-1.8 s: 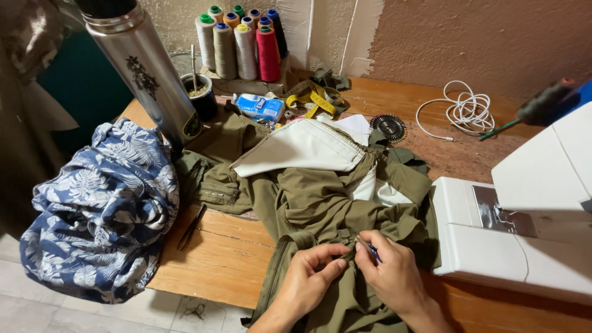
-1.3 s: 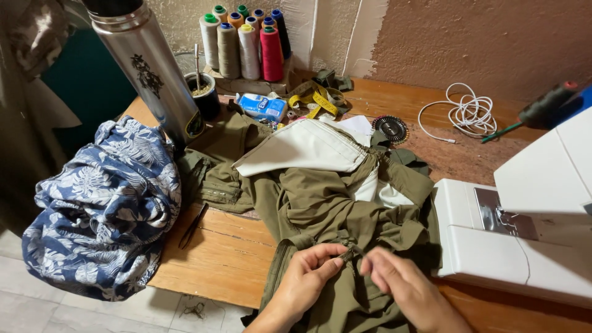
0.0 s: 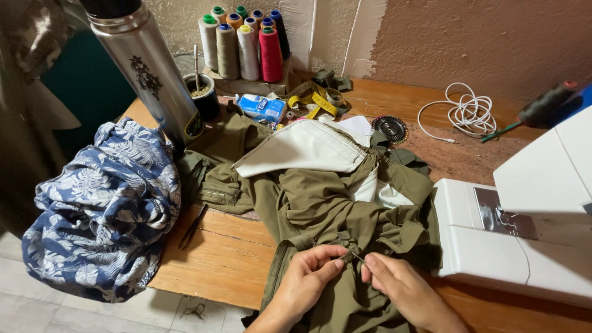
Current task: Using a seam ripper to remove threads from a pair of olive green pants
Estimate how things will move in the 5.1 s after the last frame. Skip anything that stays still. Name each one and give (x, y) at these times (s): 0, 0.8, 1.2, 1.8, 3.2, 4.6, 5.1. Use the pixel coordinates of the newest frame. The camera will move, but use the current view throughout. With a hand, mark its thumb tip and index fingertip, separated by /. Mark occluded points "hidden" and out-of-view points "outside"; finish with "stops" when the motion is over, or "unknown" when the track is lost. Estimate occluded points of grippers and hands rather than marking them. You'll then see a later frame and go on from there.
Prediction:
blue-handled seam ripper snips: hidden hidden hidden (392, 251) (384, 284) stops
left hand: (343, 262)/(349, 253) (343, 263)/(350, 254) (343, 263)/(350, 255) (339, 268)/(343, 268) (357, 253)/(357, 251) (353, 252)/(355, 252) (350, 252)/(356, 249)
right hand: (368, 257)/(366, 285) (363, 256)/(369, 281) (371, 253)/(374, 277) (372, 247)/(371, 251) (376, 259)/(369, 282) (377, 257)/(372, 277) (372, 258)/(368, 281)

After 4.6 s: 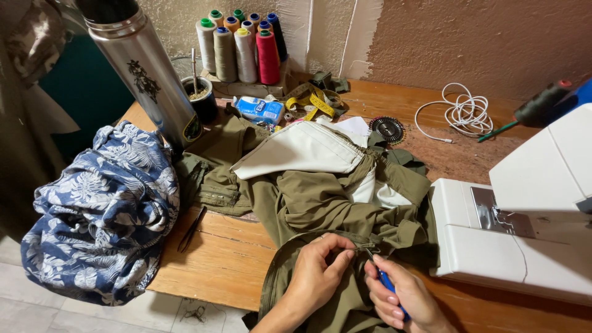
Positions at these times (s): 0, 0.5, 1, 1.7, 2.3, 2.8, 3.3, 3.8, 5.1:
blue-handled seam ripper snips: (385, 280) (380, 281) (378, 281) (377, 280) (375, 280) (374, 278) (376, 278) (373, 278) (369, 279)
left hand: (351, 251)/(353, 252) (348, 252)/(354, 249) (343, 253)/(350, 249) (343, 254)/(351, 249) (336, 250)/(348, 248) (336, 250)/(349, 249) (335, 250)/(347, 250) (333, 250)/(347, 250) (339, 256)/(327, 263)
right hand: (375, 256)/(370, 276) (369, 257)/(366, 280) (367, 259)/(364, 283) (366, 256)/(364, 278) (364, 258)/(362, 281) (363, 254)/(361, 277) (363, 255)/(362, 275) (362, 256)/(359, 278) (356, 256)/(355, 280)

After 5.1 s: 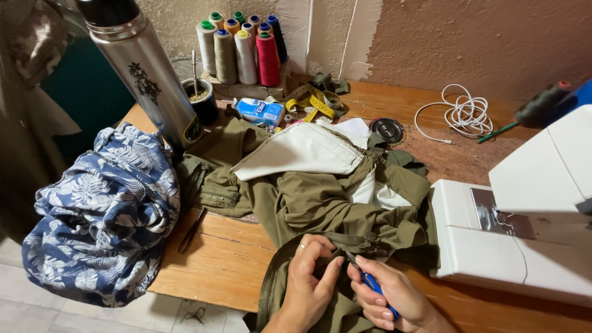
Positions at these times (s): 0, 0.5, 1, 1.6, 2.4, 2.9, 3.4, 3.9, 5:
left hand: (339, 257)/(328, 264) (334, 253)/(329, 258) (335, 255)/(329, 259) (335, 255)/(330, 260) (330, 255)/(326, 261) stops

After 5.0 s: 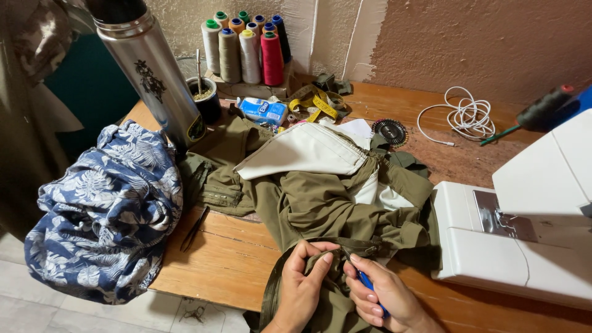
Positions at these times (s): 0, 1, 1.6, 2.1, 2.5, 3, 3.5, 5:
blue-handled seam ripper snips: (364, 278) (361, 278) (362, 278) (366, 287) (331, 253) (315, 253) (349, 176) hidden
left hand: (329, 254)/(322, 263) (323, 257)/(318, 263) (324, 257)/(319, 265) (320, 260)/(315, 269) (343, 286)/(349, 273) (361, 293)/(352, 292) (357, 260)/(343, 265) (336, 244)/(326, 250)
right hand: (352, 255)/(351, 276) (349, 256)/(347, 278) (350, 255)/(348, 276) (352, 260)/(348, 286) (313, 279)/(310, 249) (320, 274)/(322, 255) (331, 180)/(332, 183) (404, 249)/(390, 247)

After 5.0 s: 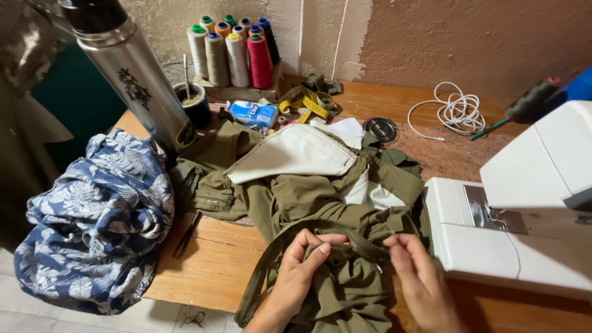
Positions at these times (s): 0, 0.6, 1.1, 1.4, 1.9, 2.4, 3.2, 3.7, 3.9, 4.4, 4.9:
blue-handled seam ripper snips: hidden (373, 280) (372, 280) (371, 279) (373, 277) (368, 273) (368, 272) (369, 272) (367, 269) stops
left hand: (327, 246)/(318, 253) (329, 248)/(322, 253) (327, 247)/(321, 253) (327, 247)/(321, 253) (326, 247)/(319, 254) (319, 238)/(314, 249) (319, 241)/(315, 249) (315, 235)/(318, 245) (315, 236)/(333, 236) (315, 235)/(319, 245) (308, 232)/(335, 228)
right hand: (395, 248)/(383, 247) (369, 261)/(361, 281) (366, 262)/(362, 281) (367, 260)/(362, 279) (368, 257)/(363, 275) (363, 255)/(359, 274) (363, 253)/(360, 272) (365, 254)/(360, 273) (362, 252)/(359, 270) (360, 252)/(358, 268) (364, 250)/(360, 263)

